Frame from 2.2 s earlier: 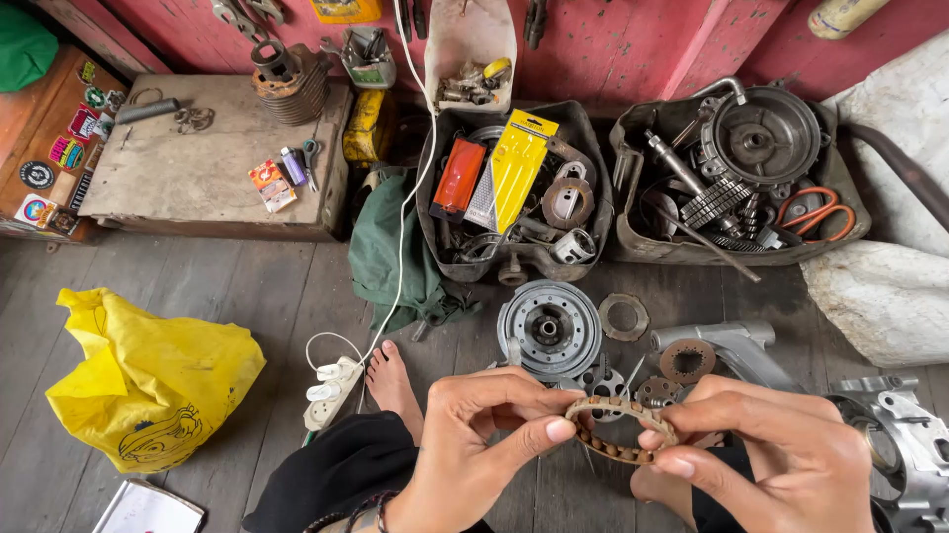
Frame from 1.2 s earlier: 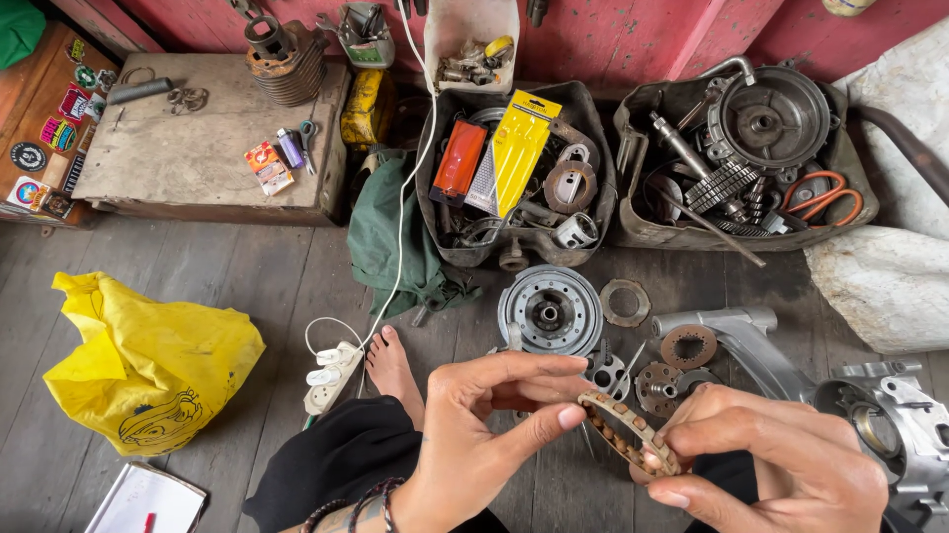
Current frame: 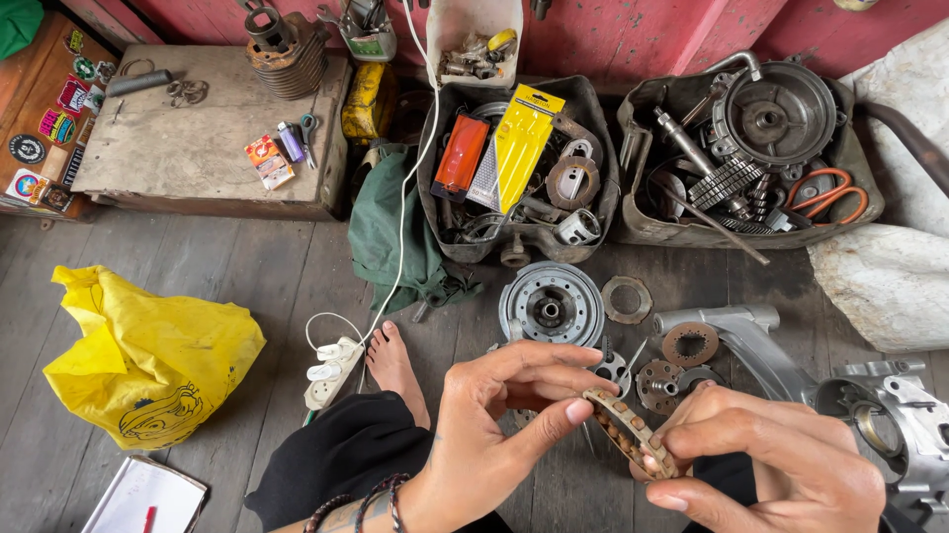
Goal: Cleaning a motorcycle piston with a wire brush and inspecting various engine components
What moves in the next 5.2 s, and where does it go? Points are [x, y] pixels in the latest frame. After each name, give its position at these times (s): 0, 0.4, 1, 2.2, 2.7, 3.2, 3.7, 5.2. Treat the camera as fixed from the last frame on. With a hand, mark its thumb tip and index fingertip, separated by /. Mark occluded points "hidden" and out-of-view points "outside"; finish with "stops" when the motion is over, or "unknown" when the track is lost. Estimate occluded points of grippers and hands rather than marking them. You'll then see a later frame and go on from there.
rusty ring-shaped bearing cage: [630, 434] [630, 416] [635, 400] [617, 440] [628, 465] [631, 470] [632, 471] [624, 489]
left hand: [594, 405]/[598, 358] [588, 399]/[597, 357] [591, 418]/[614, 386] [595, 458]/[631, 387] [602, 506]/[634, 422] [607, 509]/[635, 423] [610, 511]/[640, 422] [603, 486]/[642, 441]
right hand: [644, 491]/[667, 450] [662, 454]/[669, 427] [677, 411]/[672, 386] [596, 496]/[621, 399] [607, 512]/[620, 417] [605, 517]/[618, 418] [611, 520]/[625, 420] [612, 527]/[611, 442]

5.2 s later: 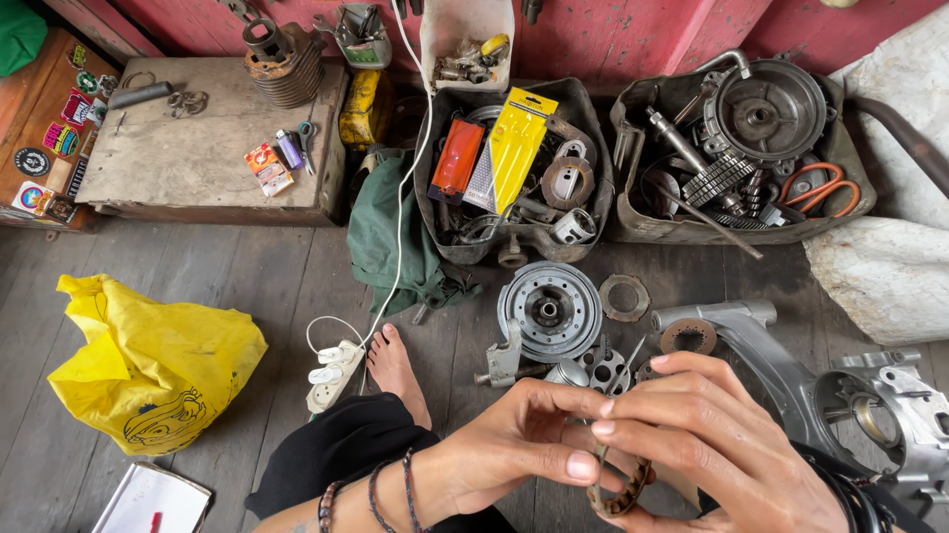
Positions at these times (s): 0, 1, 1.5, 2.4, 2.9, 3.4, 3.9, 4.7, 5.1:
rusty ring-shaped bearing cage: [620, 477] [534, 409] [564, 433] [561, 374] [547, 367] [579, 420] [582, 429] [568, 440] [582, 442]
dark-handled wire brush: hidden hidden hidden [697, 403] [650, 384] [668, 410] [645, 443] [648, 443] [673, 394]
left hand: [599, 473]/[637, 430] [506, 423]/[563, 377] [526, 461]/[591, 382] [564, 433]/[573, 315] [548, 428]/[556, 315] [583, 481]/[594, 377] [588, 489]/[593, 393] [571, 502]/[575, 397] [588, 504]/[588, 411]
right hand: [608, 514]/[606, 430] [621, 394]/[650, 389] [580, 389]/[583, 404] [702, 441]/[689, 455] [663, 388]/[640, 368] [679, 426]/[665, 422] [656, 453]/[648, 429] [632, 447]/[668, 412] [700, 388]/[647, 372]

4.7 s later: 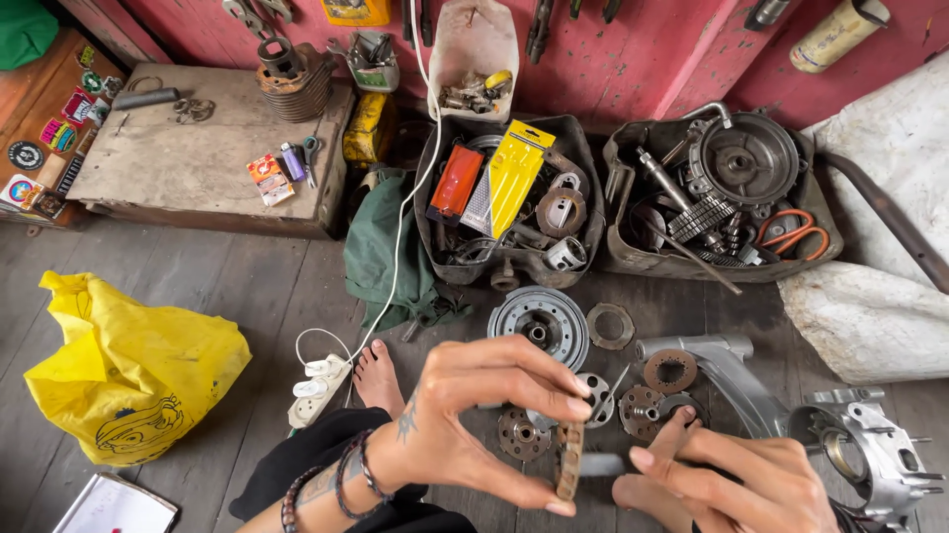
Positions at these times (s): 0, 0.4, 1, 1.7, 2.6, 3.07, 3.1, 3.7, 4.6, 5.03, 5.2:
rusty ring-shaped bearing cage: [571, 455] [586, 457] [594, 452] [594, 470] [598, 465] [587, 451] [588, 457] [591, 439] [582, 438] [584, 433] [581, 408]
dark-handled wire brush: [638, 466] [663, 419] [679, 456] [667, 437] [666, 492] [674, 447] [696, 451] [698, 447] [659, 465] [676, 400] [711, 414]
left hand: [573, 515]/[580, 414] [589, 517]/[593, 427] [601, 501]/[613, 442] [600, 532]/[611, 426] [597, 515]/[613, 434] [592, 506]/[606, 429] [590, 509]/[604, 427] [598, 467]/[604, 408] [591, 486]/[592, 406] [594, 487]/[595, 398] [589, 459]/[587, 378]
right hand: [623, 470]/[658, 437] [687, 416]/[639, 397] [653, 450]/[678, 456] [673, 437]/[692, 442] [646, 494]/[653, 483] [653, 446]/[666, 443] [656, 434]/[666, 431] [643, 441]/[661, 437] [646, 470]/[651, 462] [657, 406]/[661, 399] [684, 413]/[689, 400]

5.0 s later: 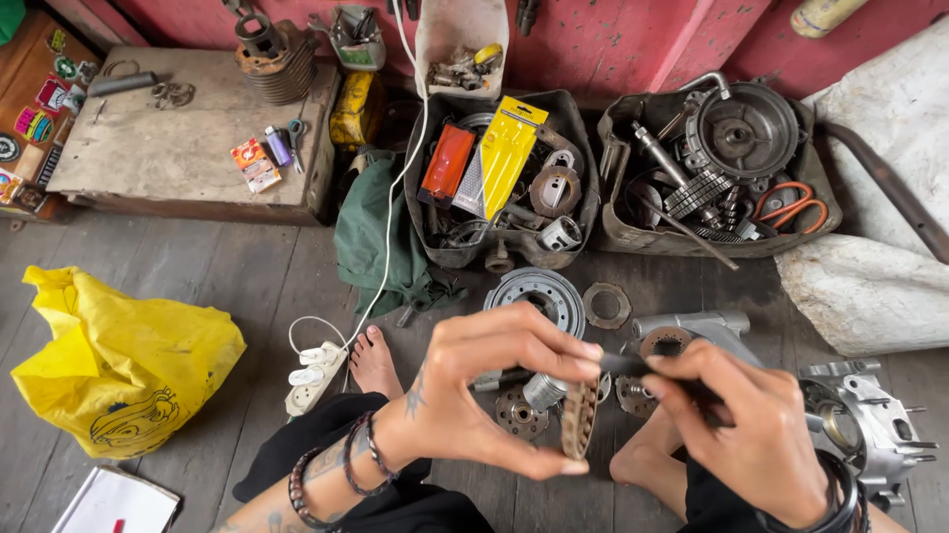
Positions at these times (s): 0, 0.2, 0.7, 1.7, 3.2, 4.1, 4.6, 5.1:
rusty ring-shaped bearing cage: [580, 413] [576, 387] [573, 406] [588, 405] [564, 367] [601, 380] [616, 380] [632, 381]
dark-handled wire brush: [675, 376] [710, 390] [670, 419] [682, 399] [619, 469] [679, 352] [699, 351] [717, 342]
left hand: [591, 468]/[591, 378] [585, 439]/[582, 356] [584, 460]/[580, 366] [590, 444]/[597, 369] [569, 413]/[575, 321] [607, 427]/[603, 340] [600, 394]/[602, 343] [578, 361]/[587, 325]
right hand: [655, 383]/[660, 376] [683, 389]/[688, 376] [647, 419]/[659, 414] [660, 400]/[662, 397] [592, 473]/[599, 457] [634, 377]/[622, 379] [651, 370]/[647, 393] [670, 353]/[654, 374]

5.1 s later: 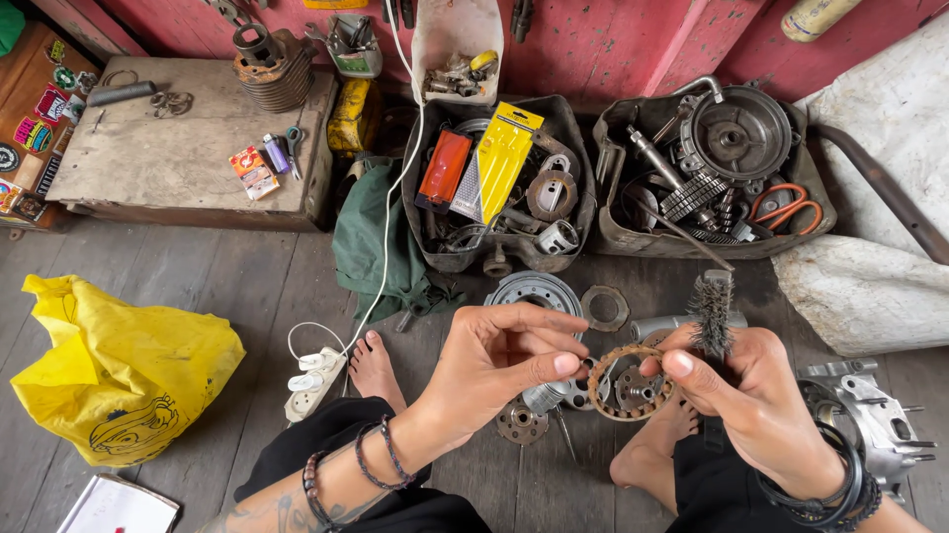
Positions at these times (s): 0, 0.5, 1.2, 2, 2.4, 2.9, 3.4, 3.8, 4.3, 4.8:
rusty ring-shaped bearing cage: [630, 383] [626, 385] [629, 384] [622, 440] [623, 443] [600, 416] [575, 386] [580, 389] [585, 406] [585, 421]
dark-handled wire brush: [713, 343] [708, 346] [714, 352] [694, 392] [691, 393] [706, 373] [669, 391] [685, 386] [704, 369] [718, 350]
left hand: [577, 365]/[585, 329] [567, 332]/[559, 386] [571, 347]/[554, 369] [599, 467]/[646, 435] [602, 469]/[647, 433] [589, 462]/[627, 391] [575, 445]/[597, 345] [597, 444]/[594, 341] [605, 467]/[596, 366] [598, 483]/[592, 381]
right hand: [668, 355]/[653, 376] [662, 356]/[642, 380] [664, 359]/[658, 384] [643, 404]/[619, 406] [640, 411]/[615, 408] [698, 407]/[651, 339] [659, 397]/[651, 384] [693, 388]/[662, 375] [684, 388]/[682, 362] [669, 369]/[689, 358]

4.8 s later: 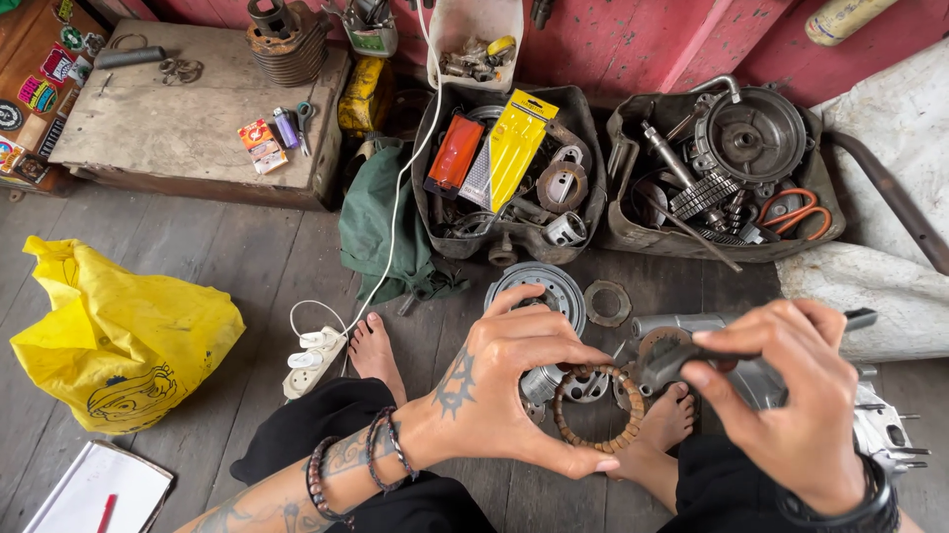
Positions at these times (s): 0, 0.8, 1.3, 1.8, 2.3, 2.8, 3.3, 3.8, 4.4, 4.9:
rusty ring-shaped bearing cage: [599, 409] [586, 393] [594, 402] [581, 386] [590, 398] [591, 381] [592, 373] [546, 327] [539, 304] [526, 310]
dark-handled wire brush: [734, 346] [711, 385] [719, 358] [697, 385] [702, 360] [697, 343] [703, 343] [714, 320] [782, 343] [768, 346]
left hand: [611, 471]/[607, 370] [605, 445]/[596, 350] [609, 454]/[603, 367] [600, 433]/[592, 351] [603, 452]/[602, 364] [595, 428]/[612, 339] [596, 422]/[613, 329] [549, 370]/[557, 285] [554, 316]/[538, 294] [528, 327]/[525, 301]
right hand: [683, 363]/[703, 353] [670, 414]/[678, 392] [671, 371]/[682, 364] [656, 404]/[665, 385] [666, 370]/[675, 364] [680, 347]/[675, 341] [683, 347]/[676, 339] [727, 299]/[706, 326] [804, 334]/[770, 345] [785, 334]/[767, 368]

